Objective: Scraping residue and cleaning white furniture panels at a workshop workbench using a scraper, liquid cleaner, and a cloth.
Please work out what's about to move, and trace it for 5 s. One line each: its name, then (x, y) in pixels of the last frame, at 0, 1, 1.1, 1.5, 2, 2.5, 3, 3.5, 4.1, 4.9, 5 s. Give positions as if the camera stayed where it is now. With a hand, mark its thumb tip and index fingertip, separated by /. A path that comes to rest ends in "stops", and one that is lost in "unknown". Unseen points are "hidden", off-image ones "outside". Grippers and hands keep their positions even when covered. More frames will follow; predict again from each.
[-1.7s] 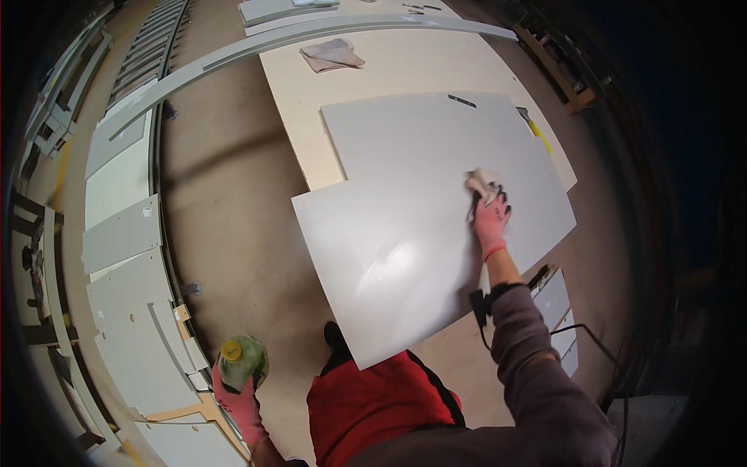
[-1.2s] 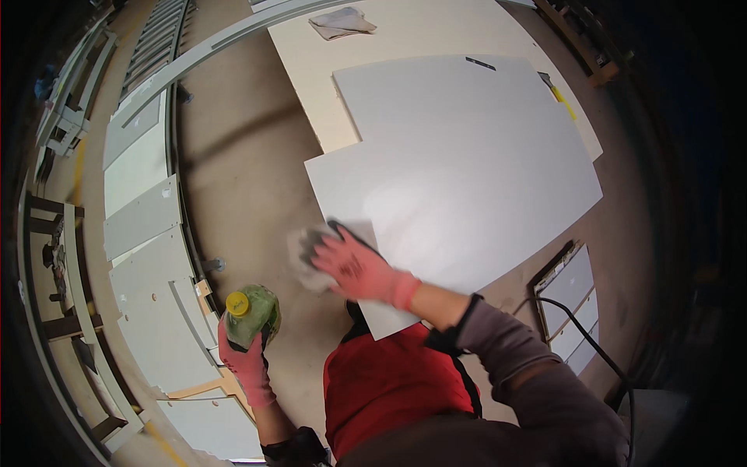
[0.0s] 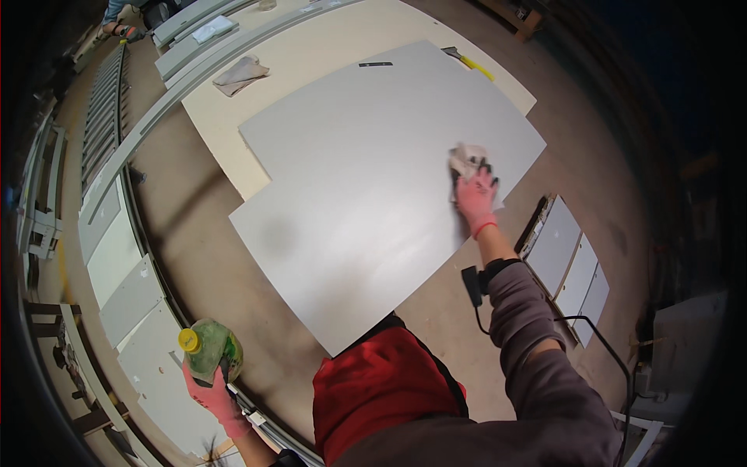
beige wiping cloth: (469, 166) (487, 125) (484, 124) (429, 139) (357, 148) (434, 115) (297, 272) (521, 127) (397, 207) (468, 195) (437, 239)
green bottle with yellow cap: hidden (402, 155) (399, 156) (342, 154) (218, 114) (216, 98) (223, 97) stops
right hand: (452, 183)/(468, 165) (490, 138)/(494, 121) (487, 137)/(489, 120) (431, 158)/(426, 139) (365, 170)/(357, 144) (436, 134)/(444, 115) (301, 292)/(282, 279) (509, 135)/(519, 127) (405, 224)/(394, 213) (471, 220)/(464, 187) (451, 264)/(429, 234)

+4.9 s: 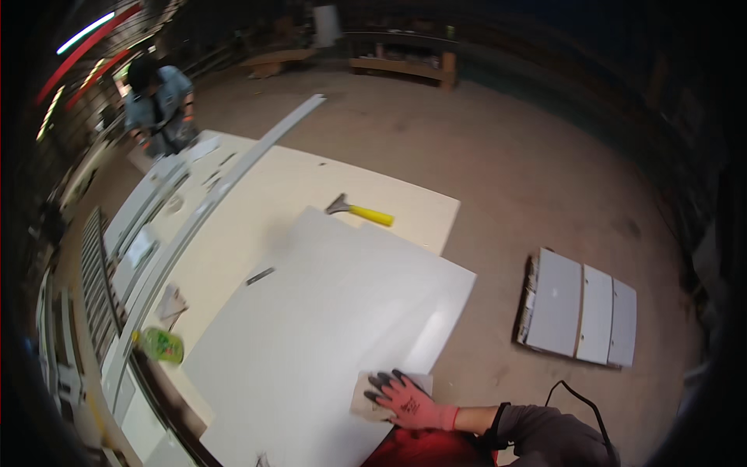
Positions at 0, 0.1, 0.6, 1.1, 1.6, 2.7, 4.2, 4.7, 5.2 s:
beige wiping cloth: (379, 395) (358, 441) (274, 386) outside (331, 391) (221, 453) outside (114, 313) (139, 352)
right hand: (389, 416)/(371, 391) (378, 456)/(347, 441) (283, 403)/(272, 382) outside (324, 412)/(327, 388) outside/(218, 457) (240, 452)/(238, 464) (128, 329)/(118, 311) (160, 364)/(133, 339)

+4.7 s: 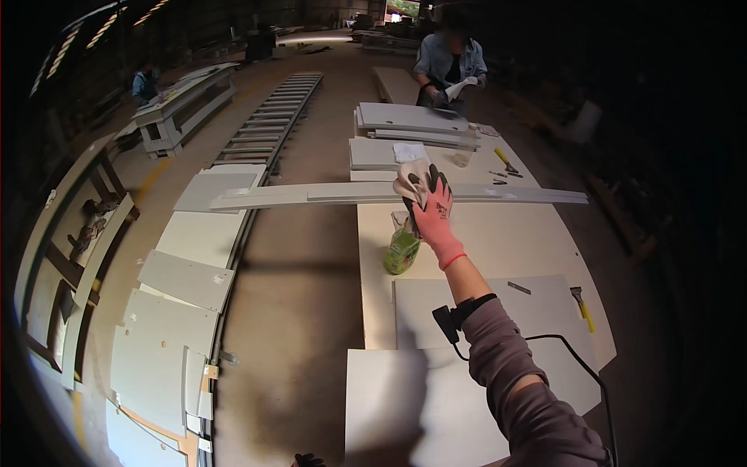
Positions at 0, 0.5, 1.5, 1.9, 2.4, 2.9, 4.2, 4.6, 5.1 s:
beige wiping cloth: (413, 183) (394, 233) (401, 229) stops
long white panel: (467, 399) (467, 399) (496, 398) (533, 420) outside outside outside (585, 450) (585, 450)
left hand: (295, 454)/(313, 455) (289, 416)/(300, 416) (347, 340)/(350, 329) (383, 380)/(379, 364) (546, 466)/(530, 455) (564, 446)/(556, 442) outside outside outside
right hand: (409, 208)/(418, 187) (399, 261)/(404, 220) (499, 451)/(487, 466) outside outside outside outside outside outside

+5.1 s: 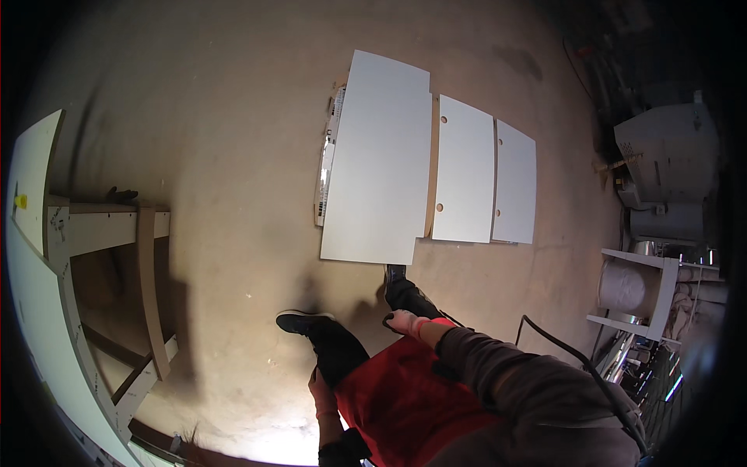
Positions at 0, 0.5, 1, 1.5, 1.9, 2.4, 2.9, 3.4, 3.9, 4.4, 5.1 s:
yellow-handled scraper: hidden hidden hidden (26, 191) (34, 175) (25, 238) (56, 312) (74, 327) (74, 326) (67, 314) (41, 285)
left hand: (318, 366)/(325, 360) (253, 396)/(256, 388) (208, 441)/(208, 431) (104, 425)/(104, 424) unknown
right hand: (383, 322)/(386, 323) (291, 320)/(301, 311) (82, 245)/(80, 238) (34, 184)/(27, 169) (43, 168)/(44, 159) (39, 215)/(42, 202) (83, 341)/(67, 294) (95, 349)/(83, 314) (93, 347)/(82, 315) (83, 335)/(78, 304) (56, 292)/(58, 272)

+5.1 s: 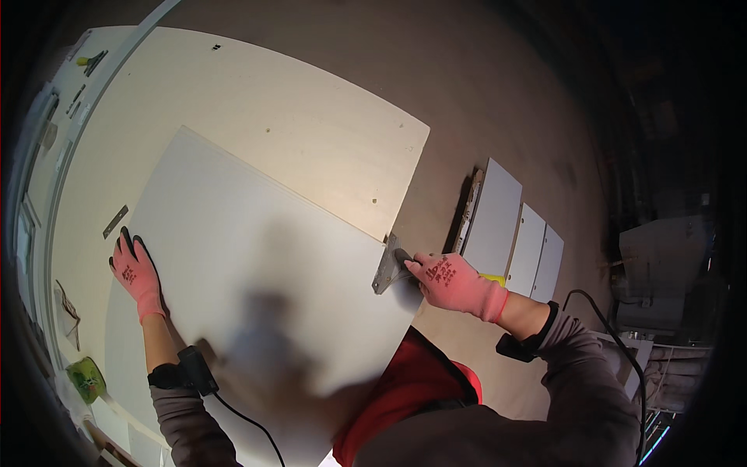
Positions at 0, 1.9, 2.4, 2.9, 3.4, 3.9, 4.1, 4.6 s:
yellow-handled scraper: (426, 270) (275, 167) (207, 127) (222, 111) (198, 131) (168, 164) (142, 203) (114, 296)
left hand: (134, 240)/(123, 229) (142, 254)/(126, 246) (139, 256)/(125, 248) (140, 256)/(125, 249) (137, 264)/(120, 256) outside outside outside
right hand: (423, 279)/(409, 261) (288, 178)/(274, 163) (213, 131)/(212, 130) (219, 118)/(204, 121) (199, 141)/(183, 150) (169, 172)/(158, 179) (145, 213)/(137, 218) (118, 303)/(115, 306)

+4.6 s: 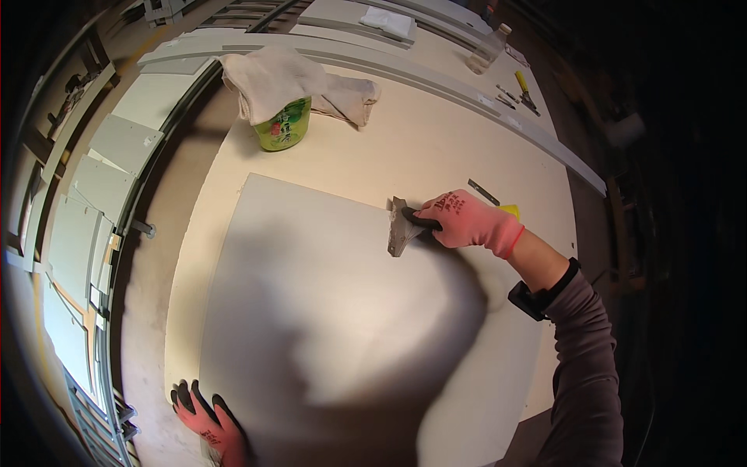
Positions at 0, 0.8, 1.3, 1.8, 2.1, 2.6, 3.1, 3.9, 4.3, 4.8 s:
wide white panel: (362, 327) (362, 327) (362, 327) (371, 300) (362, 315) stops
yellow-handled scraper: (441, 222) (309, 172) (271, 229) (464, 358) (525, 399) (530, 421) (525, 426) (526, 430) (523, 427) (477, 433)
left hand: (214, 404)/(190, 385) (223, 402)/(198, 383) (227, 391)/(200, 373) (222, 371)/(195, 357) (344, 444)/(318, 429) (395, 447)/(382, 436) (400, 447)/(390, 436) (400, 448)/(391, 437) (382, 462)/(364, 457) outside/(350, 463)
right hand: (439, 230)/(418, 214) (300, 179)/(283, 169) (269, 242)/(255, 215) (462, 373)/(452, 346) (524, 408)/(520, 393) (525, 431)/(515, 428) (520, 435)/(504, 438) (513, 442)/(504, 437) (511, 439)/(499, 437) (462, 449)/(446, 444)

